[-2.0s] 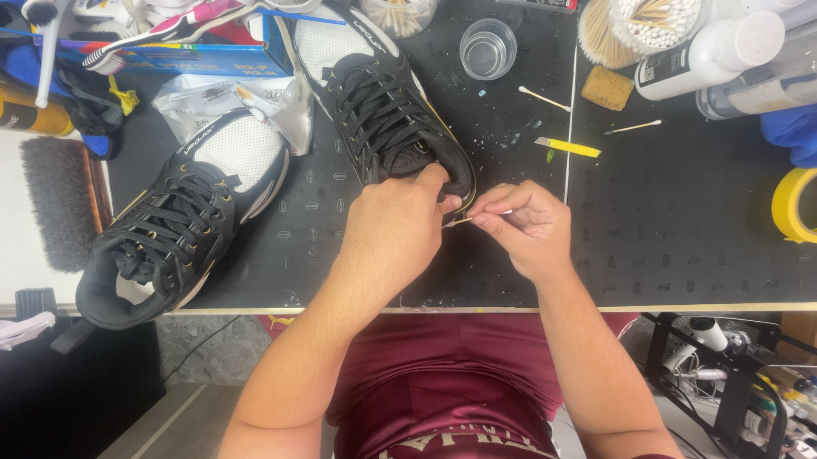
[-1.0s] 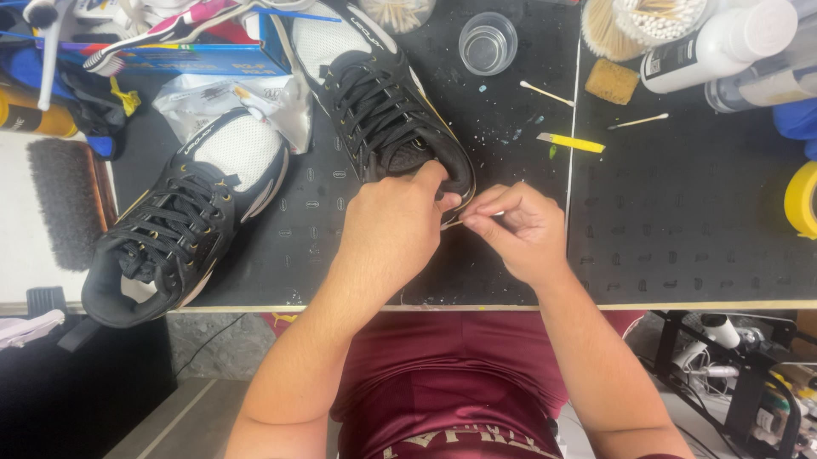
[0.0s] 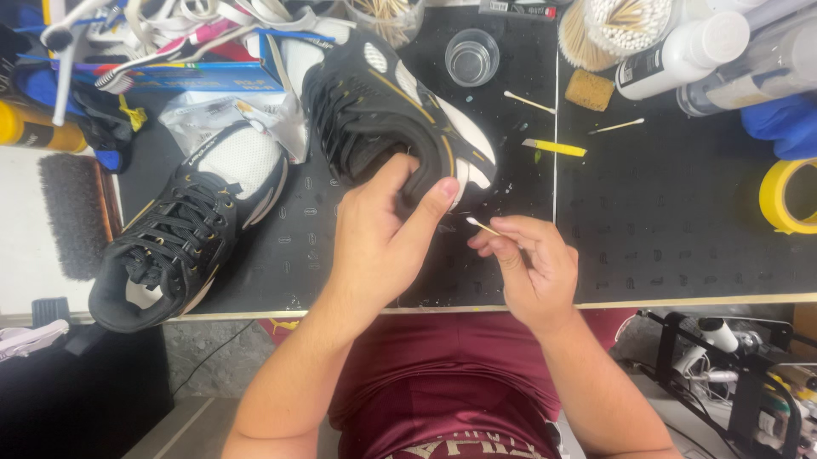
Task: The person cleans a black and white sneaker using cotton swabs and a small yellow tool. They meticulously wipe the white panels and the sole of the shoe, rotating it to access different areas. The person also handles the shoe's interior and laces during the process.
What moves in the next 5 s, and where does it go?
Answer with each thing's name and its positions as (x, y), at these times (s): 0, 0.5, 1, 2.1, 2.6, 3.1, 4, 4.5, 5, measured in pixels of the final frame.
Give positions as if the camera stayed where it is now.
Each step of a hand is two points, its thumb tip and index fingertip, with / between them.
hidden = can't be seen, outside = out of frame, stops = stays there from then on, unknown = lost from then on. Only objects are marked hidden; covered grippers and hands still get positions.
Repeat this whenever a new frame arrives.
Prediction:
black and white sneaker: (383, 121) (395, 122) (394, 118) (396, 121) (399, 131) (380, 146) (391, 138) stops
wooden cotton swab: (492, 231) (463, 229) (464, 227) (469, 222) (537, 190) (481, 63) (497, 237) stops
left hand: (452, 185)/(434, 192) (437, 200)/(435, 207) (440, 201)/(435, 208) (446, 197)/(439, 203) (453, 234)/(440, 228) (460, 233)/(456, 227) (466, 223)/(426, 255) stops
right hand: (494, 238)/(497, 220) (464, 238)/(476, 229) (462, 236)/(473, 232) (466, 234)/(477, 229) (546, 196)/(547, 190) (484, 63)/(491, 64) (496, 233)/(500, 225) (493, 229)/(495, 225) (489, 225)/(493, 218)

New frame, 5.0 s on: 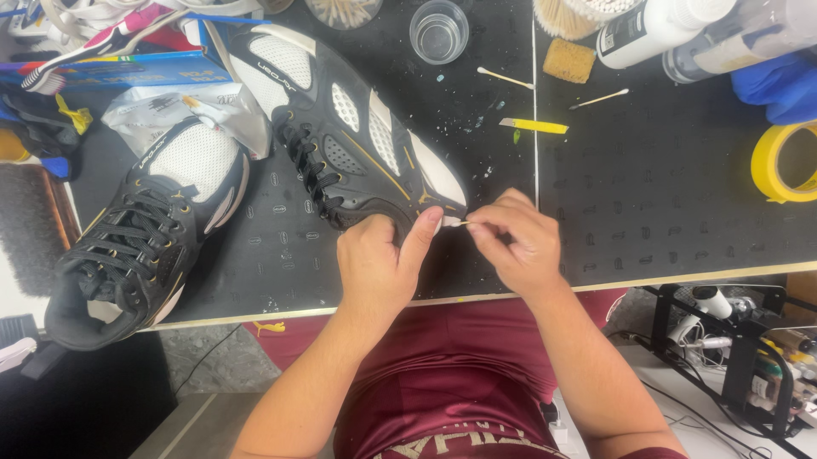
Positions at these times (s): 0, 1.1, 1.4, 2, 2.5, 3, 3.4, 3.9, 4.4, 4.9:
black and white sneaker: (349, 130) (346, 124) (348, 125) (347, 127) (350, 126) (368, 113) (361, 123) (359, 118) (373, 116) (371, 117)
wooden cotton swab: (471, 223) (476, 221) (478, 221) (487, 225) (472, 227) (486, 218) (514, 71) (468, 18) (532, 175) (480, 211)
left hand: (436, 212)/(399, 247) (437, 210)/(397, 244) (437, 209)/(396, 245) (436, 207)/(400, 241) (439, 240)/(406, 234) (453, 211)/(430, 190) (450, 217)/(425, 203) (453, 218)/(422, 203) (459, 211)/(424, 183) (449, 199)/(432, 182)
right hand: (464, 215)/(466, 208) (466, 217)/(469, 213) (470, 218)/(473, 214) (476, 219)/(480, 217) (470, 226)/(472, 221) (484, 217)/(492, 214) (512, 73)/(529, 66) (456, 27)/(467, 16) (527, 177)/(541, 179) (485, 213)/(483, 204)

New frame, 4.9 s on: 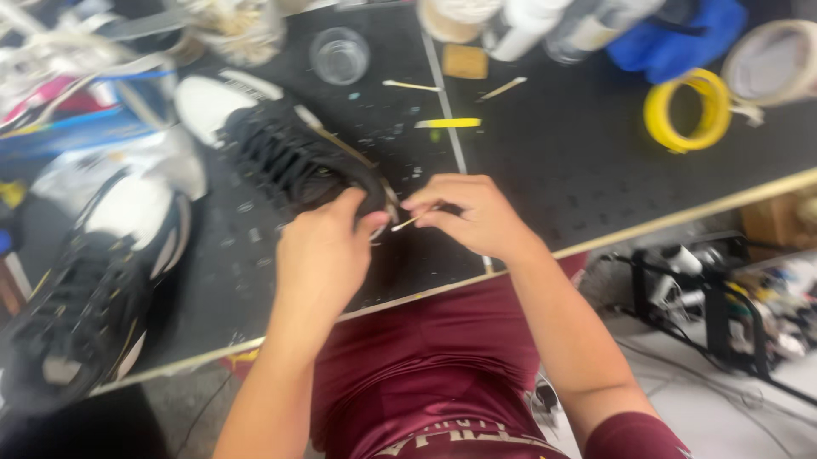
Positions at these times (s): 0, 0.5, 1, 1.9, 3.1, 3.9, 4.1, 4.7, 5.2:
wooden cotton swab: (414, 219) (391, 224) (393, 223) (383, 68) (396, 224) stops
right hand: (420, 221)/(415, 213) (406, 219)/(400, 207) (408, 218)/(403, 207) (383, 75)/(388, 70) (406, 222)/(403, 216) stops

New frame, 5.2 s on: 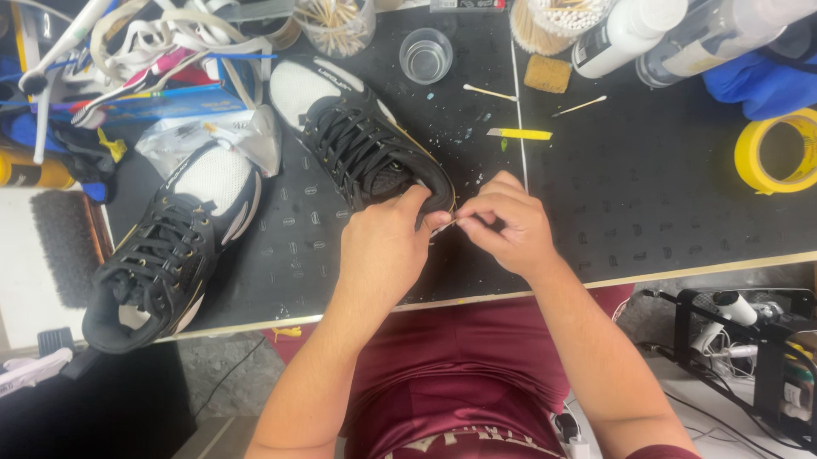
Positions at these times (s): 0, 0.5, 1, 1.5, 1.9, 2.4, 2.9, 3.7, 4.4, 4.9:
black and white sneaker: (363, 143) (361, 143) (361, 143) (366, 139) (362, 144) (362, 141) (361, 144) (360, 144) (361, 175) (367, 175)
wooden cotton swab: (453, 222) (459, 216) (454, 222) (454, 226) (456, 223) (452, 228) (450, 227) (467, 219) (534, 222) (519, 226)
left hand: (447, 217)/(425, 201) (444, 216)/(424, 200) (446, 215)/(424, 198) (446, 216)/(424, 200) (446, 217)/(424, 200) (446, 216)/(424, 201) (445, 217)/(425, 201) (445, 217)/(426, 203) (377, 243)/(397, 207) (387, 255)/(401, 220)
right hand: (462, 220)/(463, 214) (467, 214)/(467, 207) (461, 219)/(462, 212) (461, 224)/(462, 219) (461, 220)/(462, 216) (457, 227)/(461, 224) (453, 227)/(458, 223) (468, 219)/(473, 213) (451, 237)/(500, 224) (438, 231)/(494, 219)

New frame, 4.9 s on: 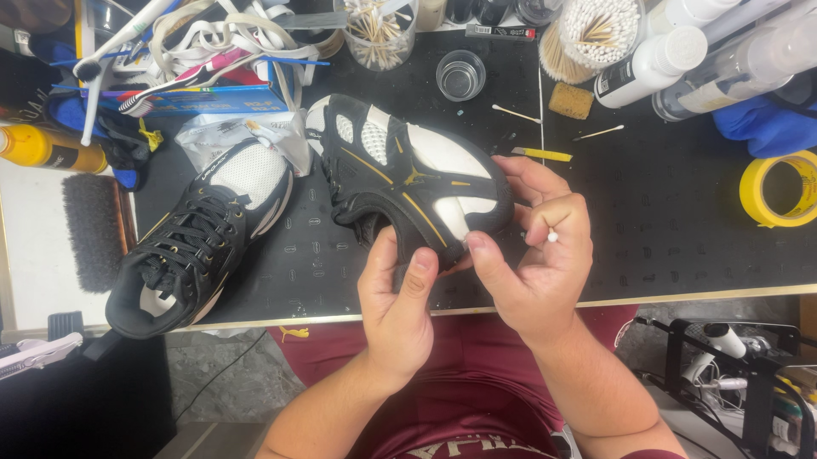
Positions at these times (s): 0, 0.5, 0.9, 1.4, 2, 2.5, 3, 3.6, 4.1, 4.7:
black and white sneaker: (408, 179) (404, 181) (407, 181) (407, 180) (412, 183) (432, 184) (445, 183) (421, 213) (396, 216) (389, 232)
wooden cotton swab: (550, 233) (549, 258) (549, 257) (554, 252) (539, 257) (563, 203) (584, 171) (551, 189) (553, 198) (514, 72)
left hand: (422, 254)/(435, 224) (427, 261)/(436, 228) (429, 263)/(438, 230) (428, 264)/(445, 235) (438, 266)/(447, 238) (516, 295)/(493, 240) (379, 217)/(344, 178) (353, 168)/(335, 136) (382, 117)/(394, 104) (378, 122)/(392, 112)
right hand: (472, 234)/(526, 225) (474, 241)/(528, 239) (476, 239)/(529, 239) (497, 239)/(534, 238) (478, 235)/(528, 242) (493, 261)/(544, 220) (534, 215)/(565, 194) (509, 243)/(534, 218) (564, 210)/(550, 216) (519, 115)/(555, 55)

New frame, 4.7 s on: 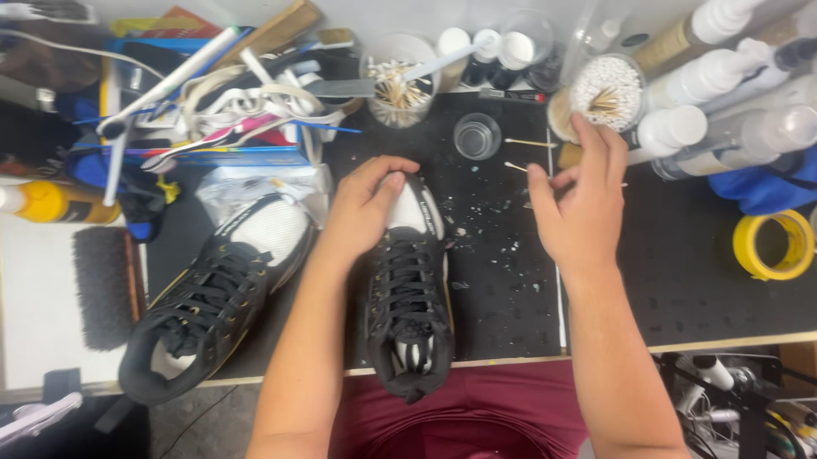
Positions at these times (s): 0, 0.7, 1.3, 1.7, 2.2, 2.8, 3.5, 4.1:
black and white sneaker: (408, 280) (400, 266) (453, 270) (502, 261) (493, 265) (462, 252) (438, 247) (428, 250)
left hand: (400, 176)/(413, 166) (386, 158)/(382, 138) (333, 174)/(354, 148) (398, 277)/(361, 207) (389, 277)/(343, 210) (412, 274)/(311, 190) (371, 254)/(298, 199) (372, 274)/(275, 228)
right hand: (536, 175)/(572, 125) (491, 266)/(491, 247) (496, 367)/(547, 274) (619, 302)/(579, 229) (618, 295)/(570, 235) (569, 290)/(556, 212) (554, 292)/(548, 206) (539, 293)/(547, 207)

